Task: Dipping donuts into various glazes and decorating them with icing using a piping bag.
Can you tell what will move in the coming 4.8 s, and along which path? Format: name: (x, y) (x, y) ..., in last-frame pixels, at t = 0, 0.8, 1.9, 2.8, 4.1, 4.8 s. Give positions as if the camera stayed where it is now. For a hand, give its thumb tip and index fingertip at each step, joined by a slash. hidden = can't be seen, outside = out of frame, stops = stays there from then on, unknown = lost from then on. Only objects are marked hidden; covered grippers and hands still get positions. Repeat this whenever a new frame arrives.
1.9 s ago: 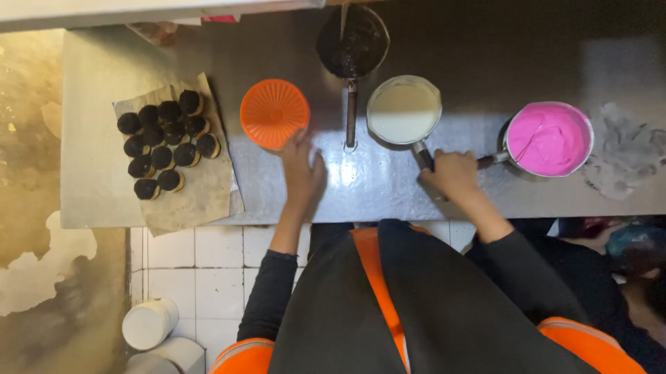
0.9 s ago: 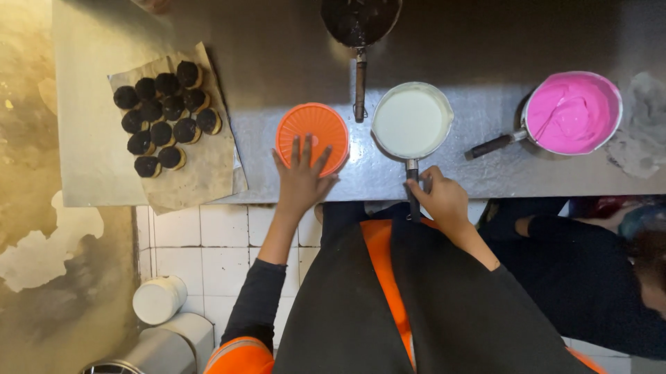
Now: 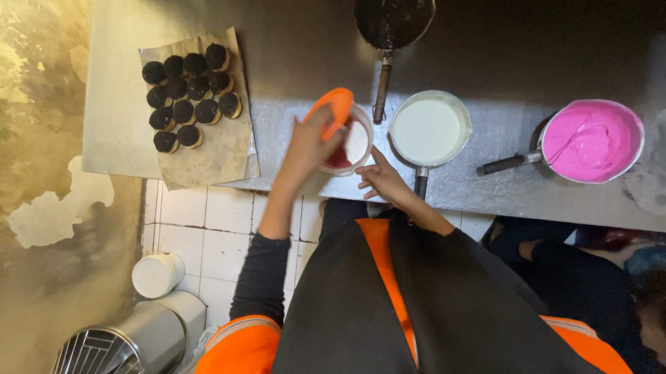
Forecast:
round orange lid: (330, 113) (284, 90) (237, 72) (319, 54) stops
clear plastic tub of red topping: (344, 141) (308, 135) (345, 141) (342, 138) (304, 192) (244, 373)
gray cleaning cloth: (648, 171) (648, 171) (648, 171) (648, 171) (577, 96) (271, 299)
left hand: (344, 132)/(338, 112) (288, 109)/(288, 105) (242, 113)/(248, 111) (277, 80)/(280, 73) (279, 218)/(274, 209) outside
right hand: (366, 172)/(373, 146) (326, 130)/(339, 123) (370, 165)/(370, 151) (410, 198)/(411, 186) (657, 91)/(642, 71) (280, 271)/(268, 270)

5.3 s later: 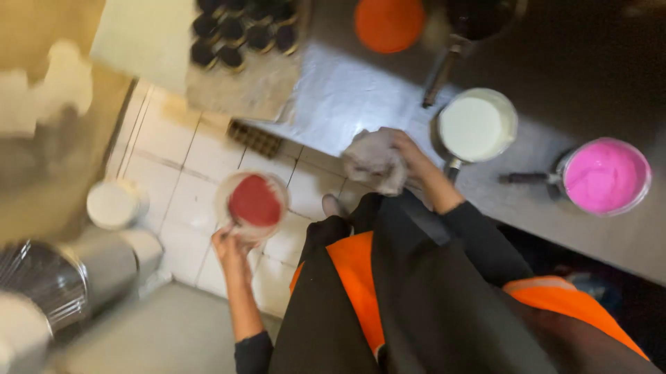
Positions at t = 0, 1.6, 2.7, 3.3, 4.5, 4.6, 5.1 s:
clear plastic tub of red topping: (253, 205) (374, 94) stops
gray cleaning cloth: (375, 160) hidden outside stops
small round donut: hidden hidden (384, 149) (398, 149) (484, 114) (487, 114) (473, 113)
small round donut: hidden hidden (467, 114) (474, 118) (507, 116) stops
left hand: (234, 235)/(226, 230) outside (369, 143)/(379, 135) (386, 143)/(392, 139) (477, 118)/(478, 119) (480, 119)/(481, 119) (460, 109)/(461, 112)

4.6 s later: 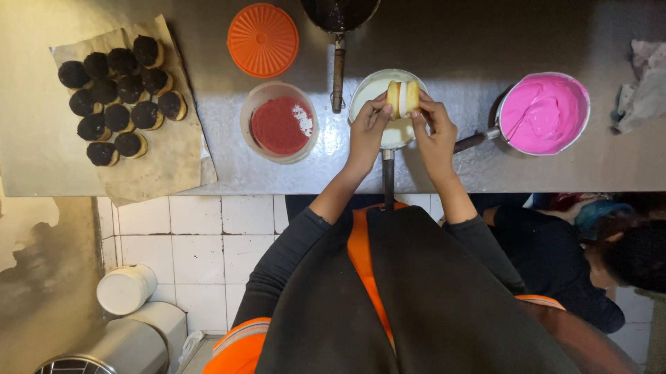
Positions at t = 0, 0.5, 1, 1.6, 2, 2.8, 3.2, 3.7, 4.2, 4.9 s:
small round donut: (394, 99) (383, 101) (385, 85) (370, 96) (348, 95) (271, 121) (278, 124) (223, 116) (169, 145) (164, 143)
small round donut: (411, 97) (415, 97) (434, 83) (428, 92) (425, 86) (427, 94) (410, 95) (306, 106) (243, 129) (238, 111)
left hand: (388, 107)/(393, 105) (367, 103)/(372, 104) (374, 89)/(374, 90) (357, 104)/(368, 99) (328, 98)/(337, 95) (287, 134)/(286, 125) (272, 122)/(273, 120) (221, 127)/(224, 124) (180, 158)/(182, 155) (172, 164)/(184, 159)
right hand: (414, 113)/(416, 103) (428, 102)/(430, 96) (446, 91)/(450, 84) (439, 103)/(426, 97) (437, 97)/(425, 88) (444, 101)/(430, 93) (428, 102)/(416, 95) (339, 106)/(330, 100) (271, 136)/(269, 133) (288, 116)/(287, 106)

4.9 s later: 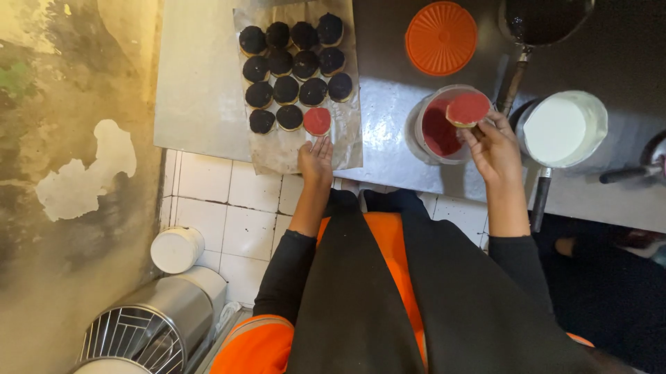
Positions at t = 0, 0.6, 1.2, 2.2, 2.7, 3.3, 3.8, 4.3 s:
small round donut: (467, 109) (344, 115) stops
small round donut: hidden hidden hidden hidden (630, 167) (514, 171) (479, 165) (510, 145)
small round donut: hidden hidden hidden hidden outside (580, 171) (575, 128) (548, 127)
left hand: (306, 143)/(310, 138) (306, 143)/(313, 136) (306, 142)/(312, 135) (394, 131)/(387, 118) (616, 191)/(612, 135) (530, 178)/(524, 158) (472, 160)/(477, 151) (505, 144)/(494, 130)
right hand: (481, 119)/(483, 110) (357, 120)/(361, 113) (367, 133)/(373, 115) unknown

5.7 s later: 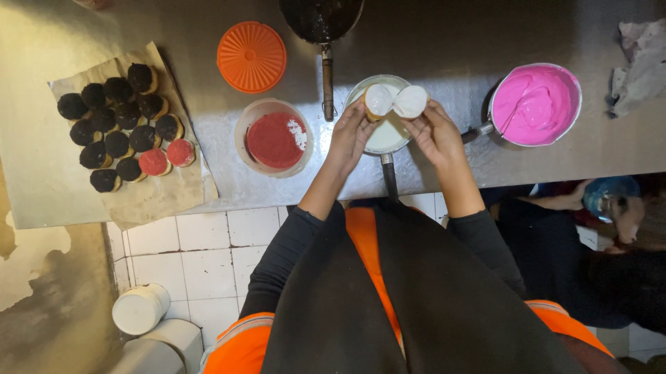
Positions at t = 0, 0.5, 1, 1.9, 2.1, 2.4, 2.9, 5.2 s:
small round donut: (379, 101) (355, 109) (273, 132) (231, 133) (193, 154) (153, 196) (142, 195) (112, 204)
small round donut: (410, 102) (411, 102) (409, 97) (303, 111) (259, 133) (257, 147) (238, 114) (138, 198)
left hand: (362, 105)/(371, 96) (334, 114)/(349, 107) (280, 142)/(281, 137) (217, 145)/(223, 138) (183, 165)/(190, 150) (142, 210)/(149, 200) (132, 208)/(138, 210) (212, 179)/(198, 162)
right hand: (427, 104)/(420, 97) (422, 110)/(416, 99) (424, 103)/(416, 93) (325, 108)/(316, 106) (276, 122)/(278, 121) (266, 148)/(269, 146) (276, 118)/(277, 114) unknown

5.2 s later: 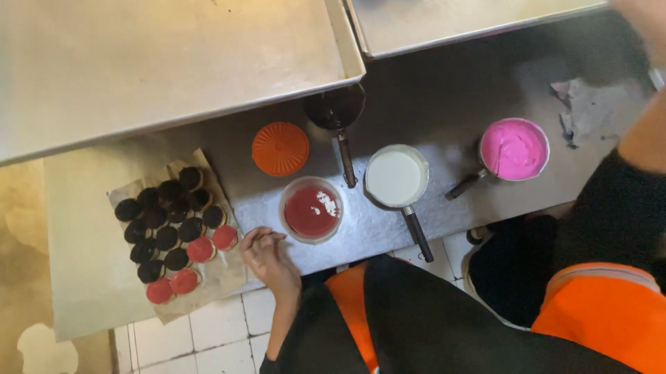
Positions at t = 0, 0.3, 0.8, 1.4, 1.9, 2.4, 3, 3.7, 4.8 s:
small round donut: hidden (374, 205) (360, 235) (345, 221) (374, 185) (395, 163) (394, 163) (378, 168) (310, 216)
small round donut: hidden (382, 167) (395, 208) (392, 164) (400, 163) (415, 158) (416, 159) (425, 150) (418, 155)
left hand: (273, 240)/(258, 227) (370, 224)/(360, 180) (367, 238)/(365, 218) (335, 224)/(340, 210) (370, 189)/(362, 179) (395, 168)/(388, 161) (386, 167)/(388, 161) (366, 173)/(374, 166) (310, 216)/(312, 212)

